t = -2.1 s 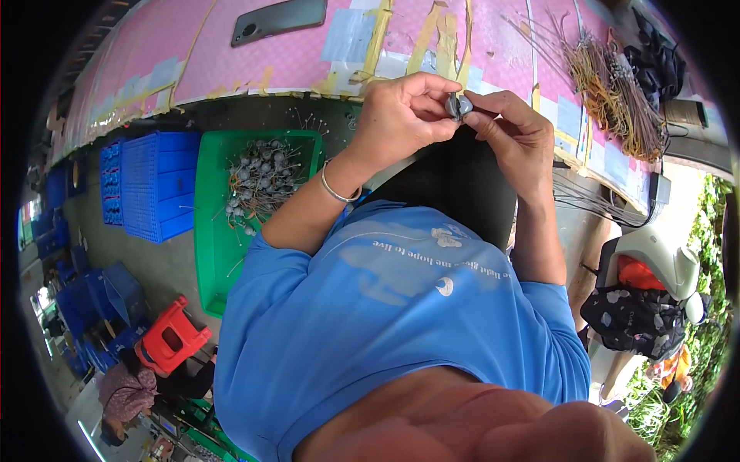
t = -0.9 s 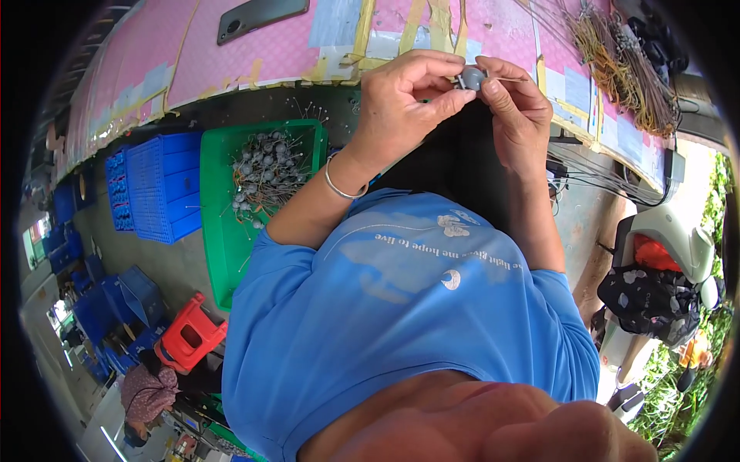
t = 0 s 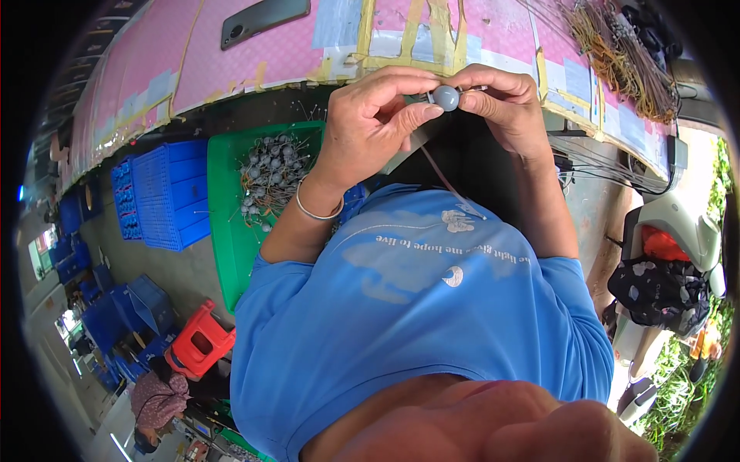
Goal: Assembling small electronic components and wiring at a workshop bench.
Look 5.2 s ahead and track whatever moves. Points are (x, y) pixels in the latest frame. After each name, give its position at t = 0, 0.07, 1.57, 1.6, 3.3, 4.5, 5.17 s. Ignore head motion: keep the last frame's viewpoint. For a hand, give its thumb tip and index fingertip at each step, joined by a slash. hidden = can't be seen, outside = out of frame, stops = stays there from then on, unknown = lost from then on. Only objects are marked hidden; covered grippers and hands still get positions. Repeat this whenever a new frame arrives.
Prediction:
gray round plastic housing: hidden hidden hidden hidden (450, 56) (489, 89) (442, 40)
thin wire with yellow connector: hidden hidden hidden hidden (477, 75) (499, 122) (480, 82)
left hand: (437, 114)/(433, 93) (431, 110)/(429, 89) outside outside (449, 63)/(451, 42) (489, 107)/(494, 72) (453, 55)/(454, 28)
right hand: (462, 97)/(451, 87) (465, 88)/(451, 81) (570, 57)/(572, 46) (569, 57)/(570, 45) (480, 81)/(477, 82) (492, 66)/(481, 65) outside

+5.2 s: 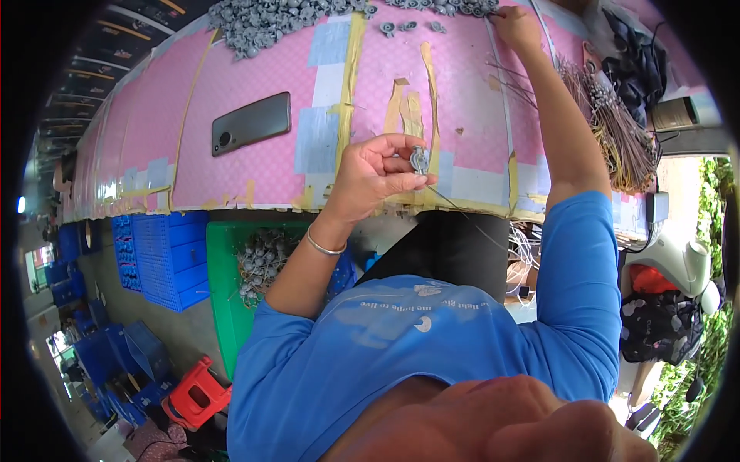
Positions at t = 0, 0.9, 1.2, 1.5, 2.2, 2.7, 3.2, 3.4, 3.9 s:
gray round plastic housing: (420, 161) (420, 164) (433, 193) (433, 207) (457, 205) (443, 230) (424, 264) (417, 267) (283, 261)
thin wire with yellow connector: (453, 204) (432, 187) (444, 214) (449, 216) (459, 222) (433, 260) (415, 285) (408, 300) (302, 249)
small gray plastic cap: hidden (443, 147) (445, 189) (442, 204) (459, 204) (446, 230) (425, 264) (418, 267) (284, 260)
left hand: (429, 178)/(432, 143) (427, 182)/(423, 148) (435, 212)/(435, 176) (433, 217)/(441, 192) (455, 231)/(461, 187) (433, 248)/(428, 228) (414, 283)/(413, 261) (409, 280)/(407, 262) (280, 273)/(273, 252)
right hand: (501, 22)/(506, 22) (450, 156)/(450, 134) (455, 203)/(452, 181) (448, 215)/(446, 198) (472, 201)/(451, 188) (456, 235)/(453, 212) (441, 263)/(433, 244) (455, 254)/(443, 242) (462, 225)/(455, 210)

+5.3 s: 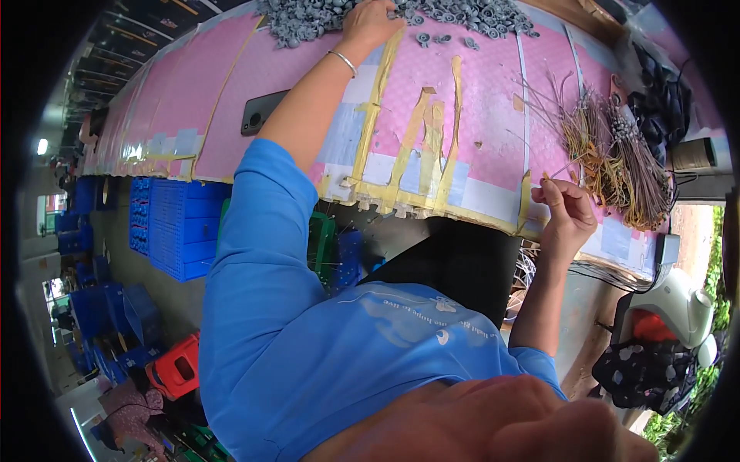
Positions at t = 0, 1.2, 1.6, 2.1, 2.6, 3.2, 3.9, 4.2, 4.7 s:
gray round plastic housing: hidden (437, 213) (432, 218) (452, 263) (460, 237) (432, 167) (419, 168) (423, 195) (431, 207)
thin wire with yellow connector: (543, 171) (457, 229) (443, 246) (458, 293) (469, 261) (457, 196) (452, 209) (441, 226) (451, 226)
small gray plastic cap: hidden hidden hidden hidden hidden (473, 44) (440, 101) (435, 192) (439, 205)
left hand: (398, 19)/(391, 15) (435, 227)/(447, 196) (426, 217)/(441, 204) (446, 254)/(463, 244) (450, 248)/(464, 225) (430, 184)/(433, 150) (421, 184)/(420, 150) (424, 213)/(425, 178) (431, 215)/(436, 192)
right hand: (554, 184)/(556, 184) (465, 234)/(466, 229) (455, 252)/(456, 247) (467, 235)/(452, 222) (476, 209)/(466, 208) (480, 45)/(481, 44) (447, 110)/(445, 98) (443, 204)/(441, 183) (444, 214)/(444, 197)

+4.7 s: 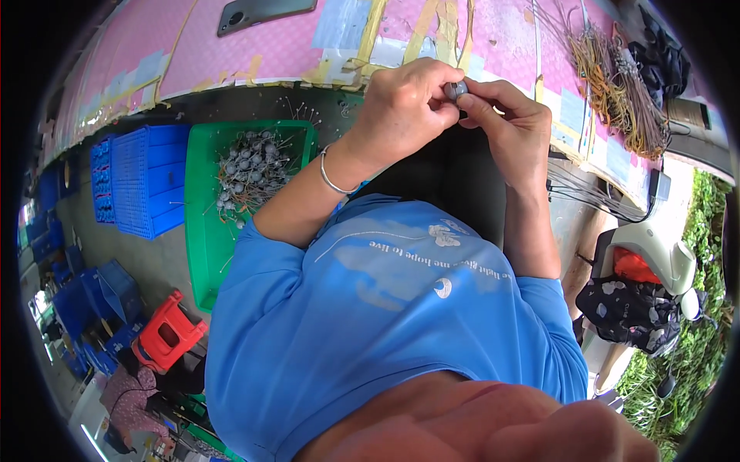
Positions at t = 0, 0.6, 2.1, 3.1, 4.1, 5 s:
gray round plastic housing: (451, 91) (487, 92) hidden hidden hidden hidden
small gray plastic cap: (460, 89) (491, 91) hidden hidden hidden hidden
gray round plastic housing: hidden hidden hidden (447, 46) (461, 97) (475, 128)
thin wire with yellow connector: hidden hidden hidden (543, 84) (471, 140) (479, 156)
left hand: (450, 100)/(460, 73) (484, 119)/(490, 76) outside (448, 47)/(456, 32) (454, 88)/(471, 82) (472, 144)/(481, 112)
right hand: (465, 99)/(464, 83) (506, 88)/(480, 74) (599, 74)/(599, 70) (555, 101)/(547, 91) (465, 143)/(464, 139) (487, 96)/(476, 97)

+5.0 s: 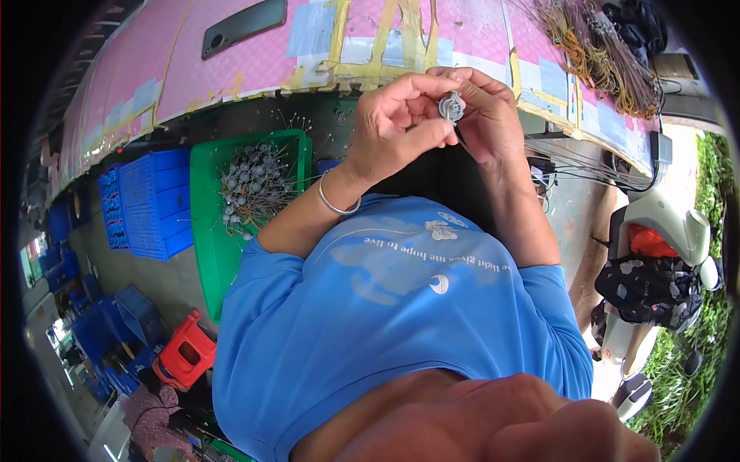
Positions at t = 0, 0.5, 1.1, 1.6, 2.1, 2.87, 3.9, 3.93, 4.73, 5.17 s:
gray round plastic housing: (451, 107) (415, 52) (421, 64) (412, 52) (422, 67) (451, 82) (419, 94) (417, 95) (352, 114) hidden
thin wire with yellow connector: (459, 135) (462, 93) (454, 91) (435, 74) (441, 89) (459, 124) (418, 151) (417, 154) (369, 101) hidden
small gray plastic cap: hidden hidden outside outside (432, 65) (454, 82) (422, 93) (419, 95) (353, 113) hidden
left hand: (448, 122)/(453, 90) (421, 74)/(421, 41) (424, 79)/(427, 52) (417, 69)/(414, 37) (428, 87)/(423, 51) (446, 98)/(454, 59) (414, 111)/(406, 95) (411, 113)/(403, 96) (340, 133)/(340, 120) (197, 163)/(187, 155)
right hand: (459, 76)/(447, 78) outside outside outside (444, 77)/(438, 58) (468, 75)/(446, 62) (449, 85)/(438, 74) (446, 87)/(436, 75) (385, 98)/(372, 80) (405, 113)/(389, 98)

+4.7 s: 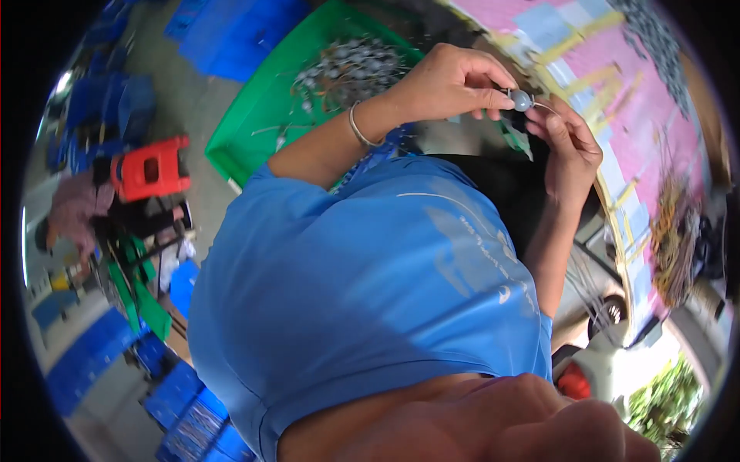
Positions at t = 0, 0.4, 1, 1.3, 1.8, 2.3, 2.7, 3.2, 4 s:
gray round plastic housing: hidden hidden hidden hidden (608, 45) (603, 142) (599, 140) (592, 128) (587, 166)
thin wire with orange connector: hidden hidden hidden hidden (665, 258) (600, 150) (592, 150) (563, 150) (578, 178)
left hand: (504, 103)/(509, 95) (352, 5)/outside outside outside (610, 56)/(616, 46) (600, 146)/(610, 139) (598, 141)/(605, 135) (593, 116)/(601, 120) (588, 165)/(598, 163)
right hand: (551, 117)/(552, 96) (548, 138)/(546, 118) (644, 226)/(652, 223) (652, 233)/(659, 231) (668, 261)/(672, 264) (596, 164)/(603, 158) (591, 162)/(594, 158) (571, 154)/(568, 147) (602, 160)/(597, 152)

